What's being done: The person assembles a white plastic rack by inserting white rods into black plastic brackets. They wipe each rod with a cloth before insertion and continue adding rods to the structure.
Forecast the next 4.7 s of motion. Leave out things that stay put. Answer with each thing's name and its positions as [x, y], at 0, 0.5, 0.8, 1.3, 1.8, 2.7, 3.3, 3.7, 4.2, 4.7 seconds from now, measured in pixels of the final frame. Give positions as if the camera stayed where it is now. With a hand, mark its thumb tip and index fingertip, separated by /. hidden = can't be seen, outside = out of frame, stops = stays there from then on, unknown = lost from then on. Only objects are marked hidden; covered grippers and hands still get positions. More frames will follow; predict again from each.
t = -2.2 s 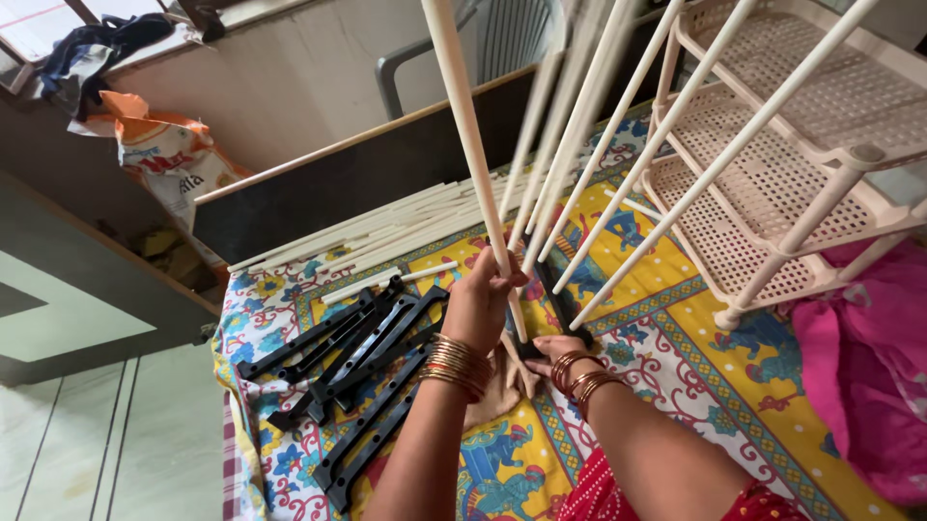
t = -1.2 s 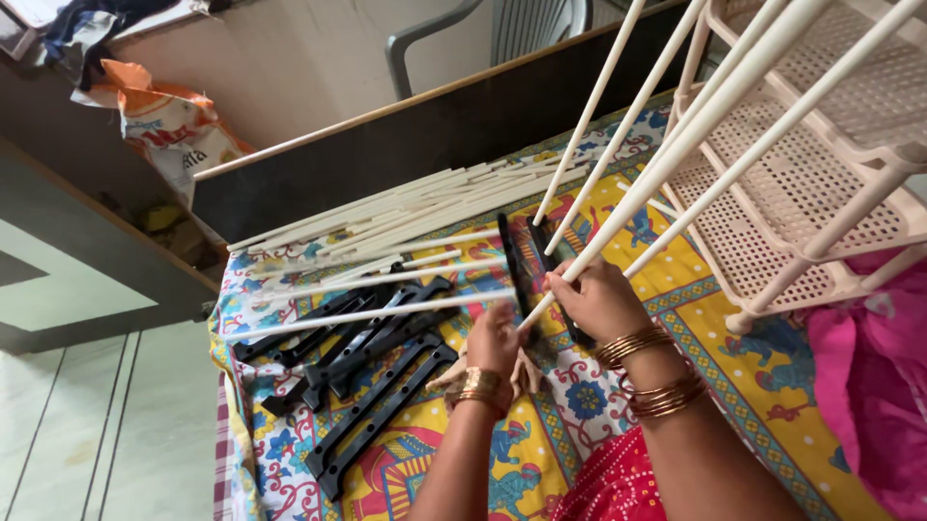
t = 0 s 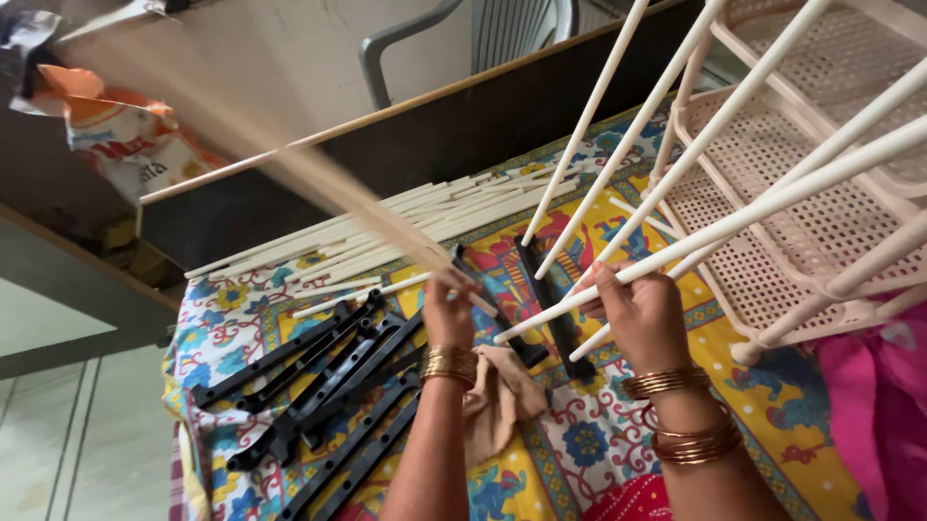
black bracket with three white rods: [492, 307] [516, 313] [515, 316] [507, 327] [504, 329] [498, 325] [490, 329] stops
white plastic rod: [710, 234] [731, 218] [718, 225] [742, 267] [717, 230] [740, 237] [720, 246] [713, 240] [698, 237] [705, 243]
left hand: [467, 291]/[462, 281] [535, 294]/[534, 286] [513, 317]/[515, 298] [523, 392]/[505, 366] [525, 386]/[512, 366] [533, 377]/[510, 374] [499, 374]/[508, 368] [499, 374]/[509, 369] stops
right hand: [597, 265]/[583, 283] [606, 282]/[595, 294] [613, 281]/[603, 297] [619, 319]/[607, 325] [578, 325]/[574, 327] [634, 290]/[646, 266] [575, 349]/[557, 331] [552, 354]/[548, 344] [543, 362]/[552, 355] [538, 363]/[551, 352]

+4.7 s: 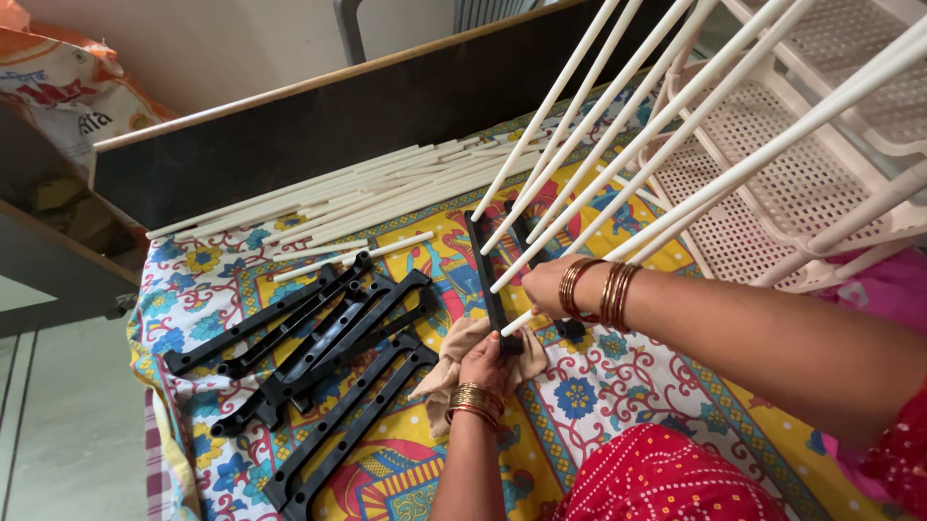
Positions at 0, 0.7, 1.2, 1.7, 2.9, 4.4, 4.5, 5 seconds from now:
beige cloth: [448, 370] [448, 370] [448, 370] [448, 370] [465, 355] [455, 338] [453, 339] [432, 331]
black bracket with three white rods: [488, 281] [488, 279] [491, 280] [489, 280] [515, 272] [516, 258] stops
white plastic rod: [702, 198] [705, 192] [707, 196] [718, 188] [751, 143] [655, 201] stops
white plastic rod: hidden hidden hidden hidden hidden [420, 203] [418, 204] [345, 193]
left hand: [494, 335]/[506, 333] [492, 333]/[502, 330] [493, 332]/[504, 330] [493, 331]/[504, 330] [470, 361]/[461, 357] [404, 212]/[402, 204] [395, 209]/[394, 207] [297, 207]/[287, 205]
right hand: [539, 315]/[551, 305] [546, 314]/[551, 312] [542, 314]/[545, 312] [544, 315]/[546, 310] [557, 297]/[558, 296] [465, 314]/[465, 318] [466, 314]/[466, 317] [474, 285]/[459, 285]

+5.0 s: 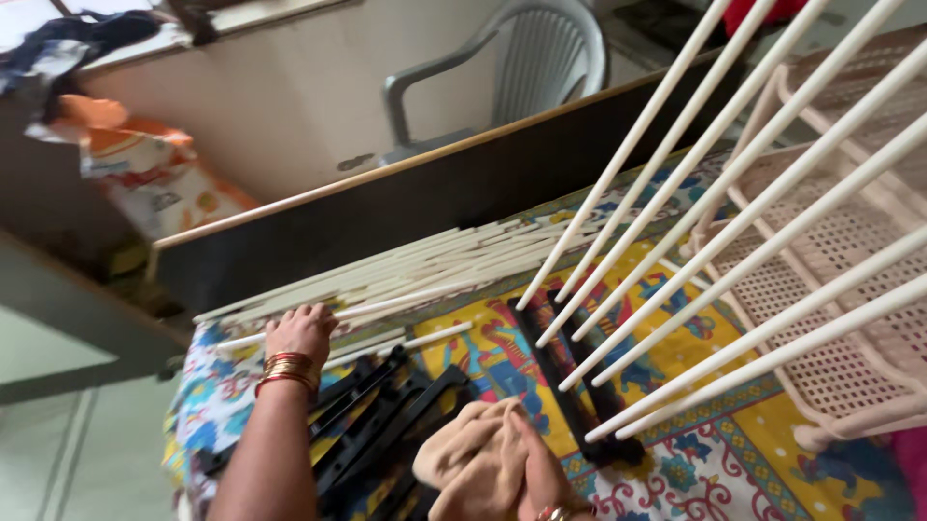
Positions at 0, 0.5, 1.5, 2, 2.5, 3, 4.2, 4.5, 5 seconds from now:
beige cloth: [472, 460] [450, 480] [523, 381] [478, 438] [475, 495] outside outside outside outside
white plastic rod: [384, 305] [396, 302] [451, 503] [501, 431] [490, 349] outside outside outside outside
left hand: [335, 322]/[326, 319] [388, 448]/[402, 458] outside outside outside/[380, 516] outside outside outside outside
right hand: [519, 416]/[501, 411] [482, 446]/[448, 446] [568, 339]/[546, 326] [524, 383]/[502, 367] [471, 442]/[459, 426] outside outside outside [456, 500]/[466, 504]

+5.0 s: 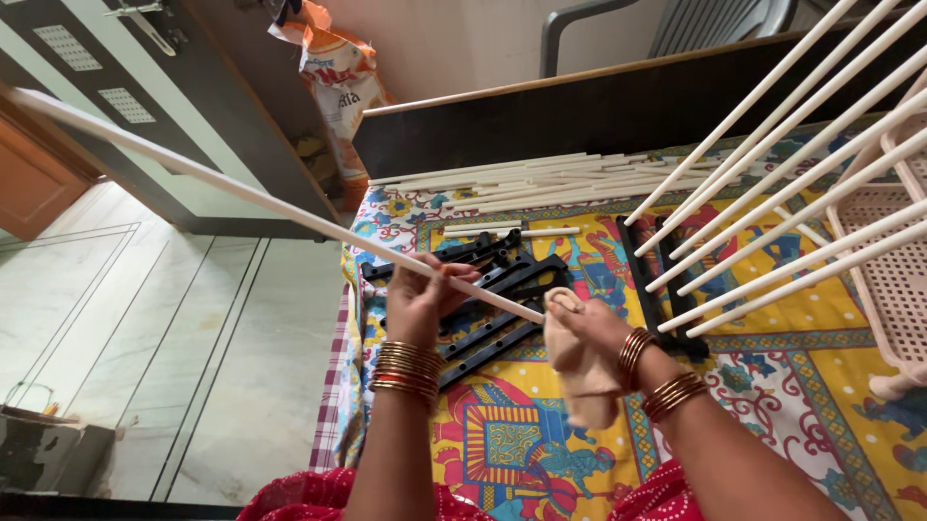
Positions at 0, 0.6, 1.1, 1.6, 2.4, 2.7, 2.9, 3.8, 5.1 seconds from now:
beige cloth: [578, 359] [588, 331] [574, 338] [549, 311] [661, 281] [604, 365] [663, 411] stops
white plastic rod: [297, 216] [349, 209] [399, 304] [593, 247] [447, 256] [320, 194] [403, 196] [650, 171] [805, 208]
black plastic bracket: [490, 352] [490, 352] [490, 352] [490, 352] [490, 352] [490, 352] [490, 352] [526, 343] [676, 246]
left hand: [443, 266]/[439, 266] [498, 276]/[492, 274] [468, 296]/[468, 298] [514, 342]/[502, 351] [372, 372]/[375, 365] [389, 331]/[400, 332] [472, 315]/[481, 318] [469, 385]/[463, 382] [628, 377]/[613, 335]
right hand: [552, 310]/[555, 324] [569, 313]/[563, 316] [589, 274]/[573, 282] [578, 280]/[556, 277] [687, 245]/[675, 241] [587, 362]/[588, 343] [542, 387]/[532, 336] [603, 286]/[605, 294] [660, 305]/[658, 313]

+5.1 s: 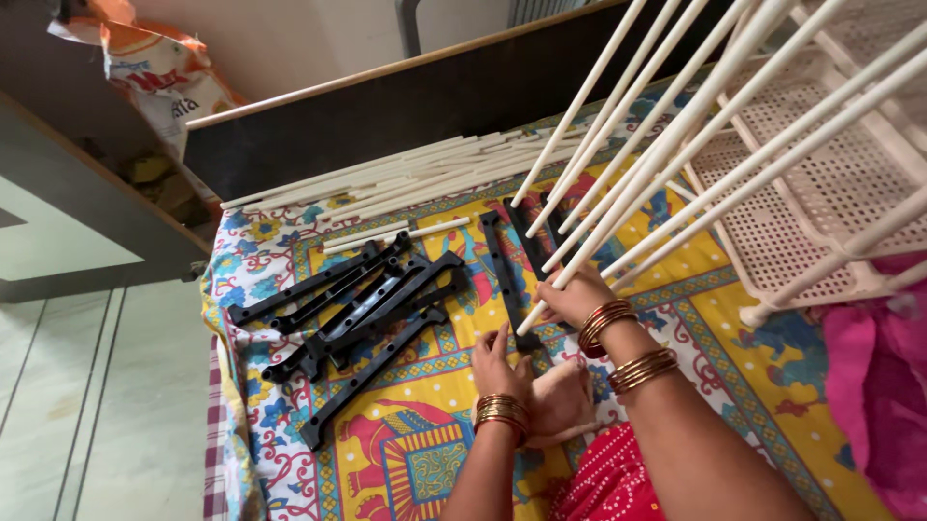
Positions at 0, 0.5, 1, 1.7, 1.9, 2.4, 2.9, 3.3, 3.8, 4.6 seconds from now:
beige cloth: [559, 402] [559, 402] [559, 402] [559, 402] [559, 402] [559, 402] [559, 402] [559, 402] [559, 402] [442, 339]
white plastic rod: [645, 171] [647, 172] [589, 175] [506, 149] [506, 149] [515, 139] [708, 166] [696, 169] [709, 175] [668, 201]
black plastic bracket: [504, 278] [504, 278] [504, 278] [504, 278] [504, 278] [504, 278] [491, 277] [472, 276] [481, 271] [465, 244]
left hand: [528, 362]/[507, 324] [529, 369]/[508, 335] [527, 369]/[511, 337] [527, 279]/[513, 273] [524, 281]/[513, 271] [527, 283]/[518, 281] [510, 332]/[489, 305] [517, 342]/[498, 315] [519, 341]/[503, 315] [411, 243]/[407, 227]
right hand: [541, 288]/[541, 296] [533, 299]/[535, 306] [516, 303]/[526, 306] [508, 305]/[505, 296] [504, 307]/[505, 298] [506, 297]/[506, 288] [529, 288]/[531, 289] [540, 284]/[540, 285] [544, 286]/[553, 297] [480, 327]/[477, 313]

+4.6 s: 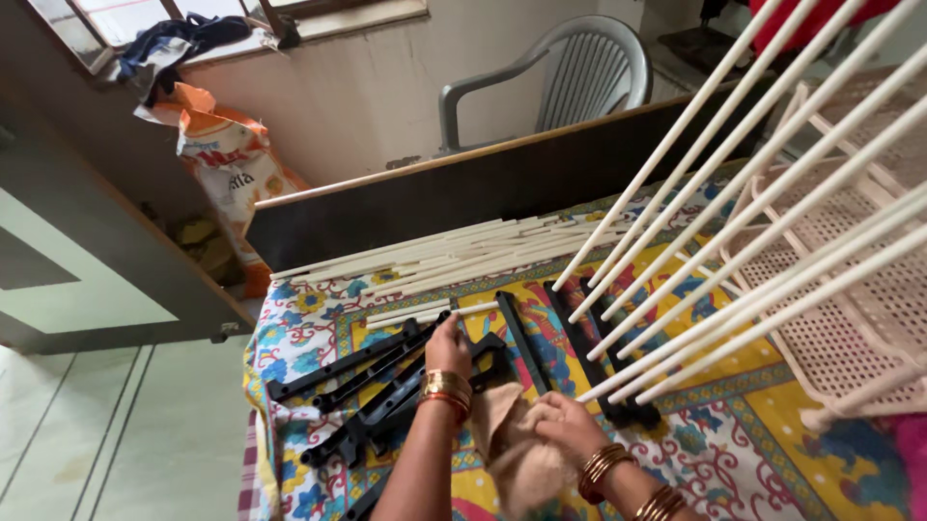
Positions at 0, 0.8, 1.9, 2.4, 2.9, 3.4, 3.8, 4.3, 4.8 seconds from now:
beige cloth: [519, 452] [519, 381] [518, 411] [577, 416] [643, 347] [581, 399] [669, 334] [693, 346] [550, 458]
white plastic rod: hidden [507, 276] [497, 272] [554, 317] [530, 406] [553, 342] [551, 404] [565, 429] [531, 285]
left hand: [461, 330]/[457, 313] [467, 281]/[465, 279] [472, 406]/[479, 408] [475, 474]/[478, 492] outside [454, 494]/[456, 507] outside outside [504, 442]/[519, 468]
right hand: [534, 426]/[530, 410] [540, 430]/[532, 411] [515, 383]/[500, 371] [541, 342]/[531, 341] [638, 291]/[618, 292] [567, 327]/[548, 321] [668, 286]/[651, 282] [733, 280]/[683, 317] [531, 355]/[511, 373]

